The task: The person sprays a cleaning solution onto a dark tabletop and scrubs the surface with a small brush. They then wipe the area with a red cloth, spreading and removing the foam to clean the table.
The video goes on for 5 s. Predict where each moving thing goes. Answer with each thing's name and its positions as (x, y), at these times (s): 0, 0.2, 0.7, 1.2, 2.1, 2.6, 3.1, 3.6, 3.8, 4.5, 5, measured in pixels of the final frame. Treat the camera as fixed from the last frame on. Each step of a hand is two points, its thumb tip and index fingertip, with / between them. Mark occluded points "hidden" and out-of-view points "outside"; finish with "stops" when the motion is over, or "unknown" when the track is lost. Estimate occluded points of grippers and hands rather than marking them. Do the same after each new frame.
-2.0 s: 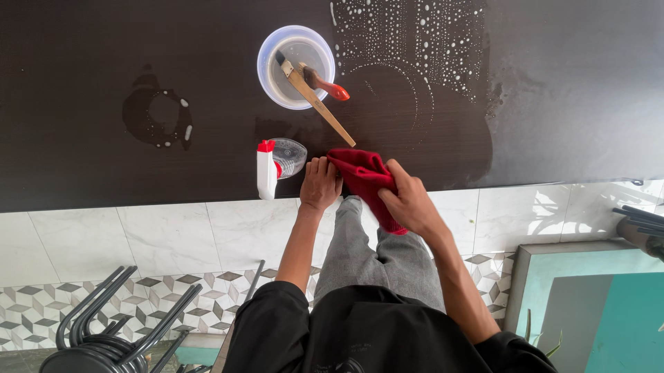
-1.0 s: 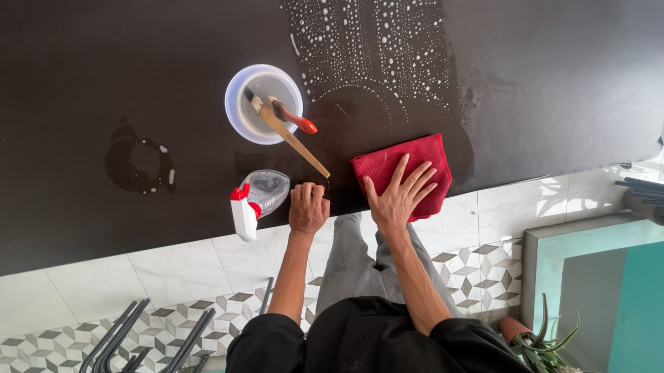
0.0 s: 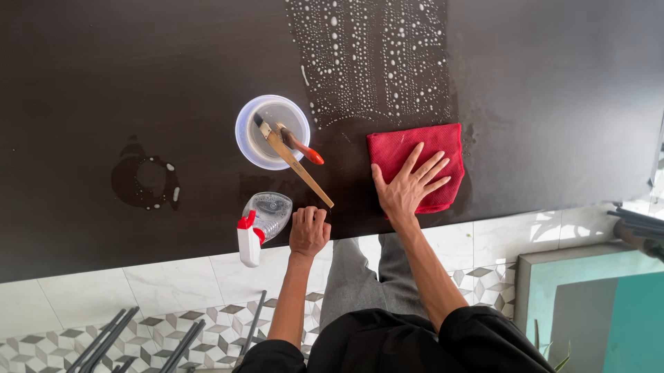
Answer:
red cloth: (417, 168) (427, 125) (447, 30) outside outside (357, 28) (373, 83) (382, 180) (386, 207) (408, 168) (401, 229)
left hand: (322, 221)/(322, 216) (327, 220)/(326, 214) (338, 216)/(335, 210) (344, 219)/(343, 211) (341, 219)/(339, 210) (340, 217)/(339, 210) (337, 218)/(336, 210) stops
right hand: (373, 166)/(423, 145) (379, 126)/(433, 98) (389, 39)/outside (376, 6)/outside outside (349, 59)/(312, 37) (366, 118)/(331, 104) (374, 212)/(347, 201) (370, 241)/(350, 227) (389, 174)/(383, 150) (390, 244)/(379, 229)

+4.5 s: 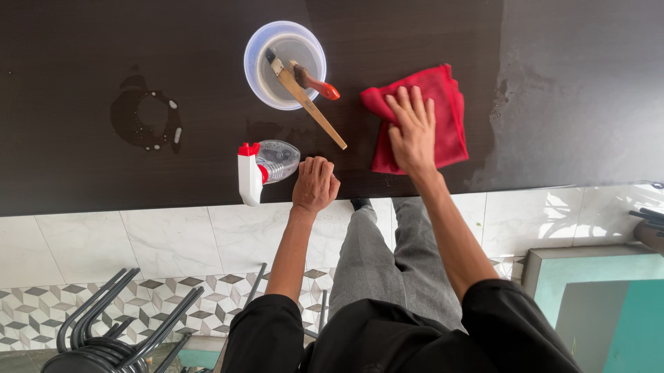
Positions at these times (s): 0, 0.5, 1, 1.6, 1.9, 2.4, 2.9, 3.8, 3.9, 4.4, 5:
red cloth: (418, 120) (403, 191) (388, 176) (420, 165) (404, 165) (417, 184) (430, 181) (408, 146) (410, 145) (404, 140) (396, 144)
left hand: (331, 176)/(330, 169) (329, 173)/(329, 169) (337, 174)/(329, 170) (334, 167)/(329, 163) (337, 173)/(331, 165) (361, 187)/(360, 159) (366, 183)/(359, 160) (410, 159)/(373, 168) (411, 162)/(378, 171) (422, 175)/(394, 149) (395, 176)/(370, 147)
right hand: (395, 127)/(391, 97) (390, 207)/(379, 189) (371, 197)/(359, 180) (399, 168)/(402, 143) (393, 170)/(389, 150) (409, 194)/(406, 171) (419, 186)/(418, 163) (414, 153)/(394, 140) (415, 158)/(394, 141) (420, 162)/(395, 138) (408, 160)/(385, 131)

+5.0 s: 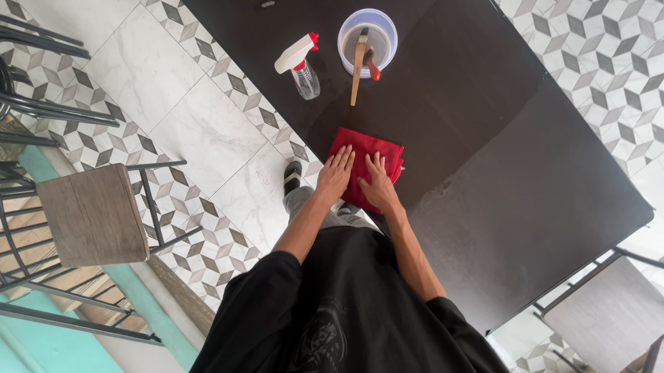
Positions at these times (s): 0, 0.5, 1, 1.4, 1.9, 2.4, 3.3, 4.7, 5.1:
red cloth: (365, 167) (362, 160) (371, 161) (367, 163) (367, 151) (392, 169) (397, 180) stops
left hand: (343, 184)/(351, 153) (337, 156)/(353, 141) (330, 164)/(352, 152) (332, 155)/(354, 150) (333, 157)/(363, 146) (357, 180)/(388, 157) (369, 206)/(404, 174) (373, 208)/(412, 185) (373, 210)/(416, 182)
right hand: (360, 179)/(369, 152) (348, 167)/(367, 143) (346, 167)/(371, 153) (339, 170)/(375, 166) (345, 167)/(378, 168) (373, 188)/(409, 181) (373, 207)/(419, 190) (394, 223)/(396, 229) (397, 227)/(422, 210)

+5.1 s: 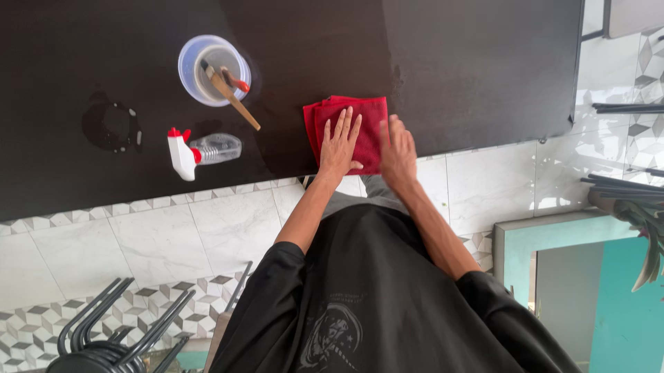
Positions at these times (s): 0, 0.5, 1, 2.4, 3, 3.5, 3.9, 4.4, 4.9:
red cloth: (347, 135) (346, 118) (347, 77) outside outside outside (344, 63) (343, 119) (282, 140)
left hand: (362, 168)/(358, 115) (359, 149)/(359, 87) (357, 112)/(355, 41) outside outside (350, 34)/outside (358, 97)/(349, 27) (355, 154)/(346, 95) (300, 156)/(284, 127)
right hand: (390, 155)/(388, 124) (370, 149)/(376, 98) (367, 107)/(374, 50) outside outside (358, 28)/outside (368, 90)/(364, 33) (366, 148)/(360, 101) (311, 179)/(294, 144)

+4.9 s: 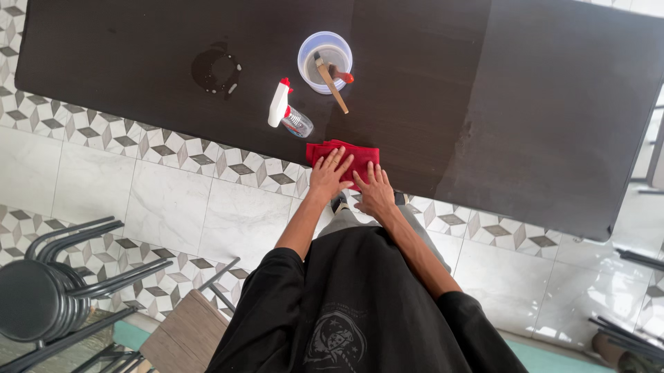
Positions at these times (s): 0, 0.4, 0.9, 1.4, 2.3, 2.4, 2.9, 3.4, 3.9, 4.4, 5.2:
red cloth: (344, 164) (330, 159) (334, 158) (361, 153) (344, 142) (356, 140) (371, 80) (348, 139) (404, 72) (334, 129) (430, 51)
left hand: (352, 184)/(351, 154) (340, 184)/(335, 154) (334, 169)/(337, 152) (248, 147)/(264, 143) (259, 135)/(251, 147) (260, 137)/(251, 148) (258, 141)/(250, 151) (262, 140)/(255, 150) (262, 141)/(256, 152) (264, 138)/(260, 150) (255, 125)/(270, 125)
right hand: (354, 207)/(355, 171) (336, 196)/(346, 167) (333, 173)/(355, 163) (349, 136)/(383, 145) (320, 152)/(332, 127) (333, 146)/(347, 124) (353, 88)/(361, 62) (333, 157)/(332, 136) (383, 76)/(405, 51) (311, 145)/(314, 124) (409, 63)/(431, 29)

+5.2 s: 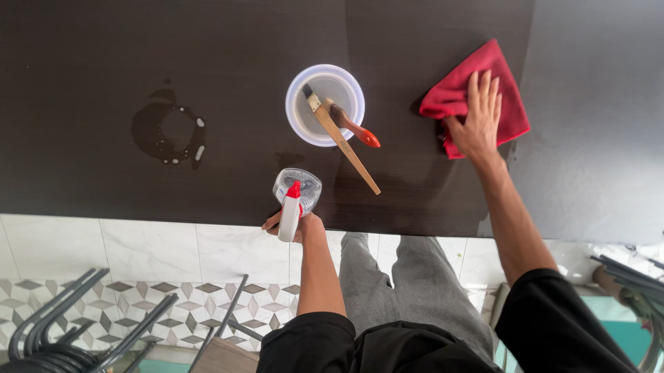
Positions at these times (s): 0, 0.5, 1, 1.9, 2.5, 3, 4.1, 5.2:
red cloth: (476, 102) (471, 9) outside outside (424, 12) (429, 97) (411, 244) (451, 208)
left hand: (263, 224)/(279, 213) (272, 207)/(271, 222) (264, 220)/(279, 209) (263, 218)/(275, 208) (267, 226)/(280, 217) (292, 219)/(264, 243) (285, 237)/(285, 247) (256, 251)/(268, 240)
right hand: (447, 115)/(477, 73) (427, 27)/outside outside outside (389, 39)/(371, 3) (392, 132)/(376, 103) (379, 279)/(371, 255) (419, 228)/(438, 205)

